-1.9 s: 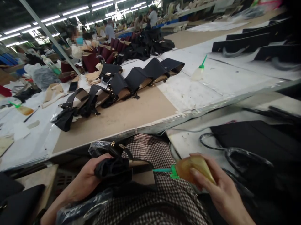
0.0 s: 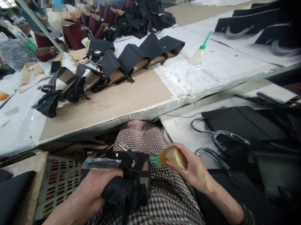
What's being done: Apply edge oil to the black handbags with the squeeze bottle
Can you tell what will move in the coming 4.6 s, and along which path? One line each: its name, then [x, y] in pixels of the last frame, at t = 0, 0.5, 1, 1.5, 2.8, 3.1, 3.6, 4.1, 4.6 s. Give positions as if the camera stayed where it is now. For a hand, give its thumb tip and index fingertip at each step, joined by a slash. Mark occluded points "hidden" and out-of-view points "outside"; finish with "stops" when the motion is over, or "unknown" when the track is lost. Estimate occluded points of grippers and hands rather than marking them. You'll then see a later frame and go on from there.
amber squeeze bottle with green nozzle: [171, 158] [174, 161] [175, 160] [173, 165] [187, 185] [180, 172] [175, 165] [180, 164] [177, 182]
black handbag with gold clasp: [124, 179] [124, 184] [124, 185] [124, 188] [124, 188] [124, 187] [125, 184] [122, 181] [121, 187]
left hand: [109, 186]/[124, 183] [118, 196]/[127, 194] [113, 198]/[124, 191] [121, 183]/[133, 179] [112, 196]/[124, 197] [111, 195]/[124, 195] [115, 190]/[126, 191] [115, 186]/[118, 194] [112, 191]/[118, 194]
right hand: [167, 160]/[170, 147] [169, 163]/[173, 149] [171, 159]/[172, 150] [169, 164]/[169, 154] [183, 176]/[177, 175] [176, 165]/[174, 165] [172, 162]/[173, 155] [177, 160]/[177, 153] [176, 178]/[168, 167]

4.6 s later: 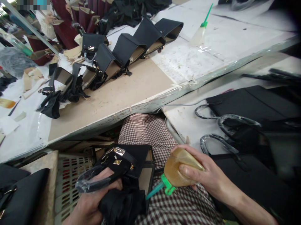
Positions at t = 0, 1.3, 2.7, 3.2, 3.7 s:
amber squeeze bottle with green nozzle: [181, 168] [195, 146] hidden hidden hidden
black handbag with gold clasp: [126, 176] [111, 158] hidden [41, 108] [48, 106]
left hand: [119, 180]/[124, 183] [97, 164]/[103, 157] unknown
right hand: [180, 164]/[172, 154] [198, 137]/[188, 141] unknown

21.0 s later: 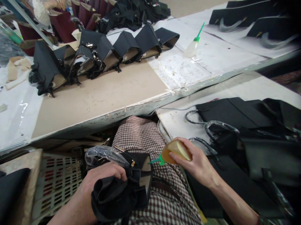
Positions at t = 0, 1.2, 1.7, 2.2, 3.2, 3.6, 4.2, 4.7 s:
amber squeeze bottle with green nozzle: [175, 153] [177, 162] [191, 148] [179, 149] [168, 148] [172, 160] [181, 161] [180, 168]
black handbag with gold clasp: [125, 181] [123, 184] [112, 162] [122, 160] [124, 163] stops
left hand: [120, 181]/[115, 189] [120, 192]/[120, 196] [103, 165]/[105, 169] [121, 174]/[122, 179] [123, 177]/[122, 184] [124, 178]/[124, 182] [125, 180]/[123, 183] [122, 175]/[121, 177]
right hand: [170, 152]/[172, 143] [171, 165]/[173, 151] [191, 144]/[189, 140] [178, 148]/[180, 142] [165, 144]/[166, 143] [169, 155]/[167, 155] [181, 154]/[176, 155] [178, 163]/[173, 158]

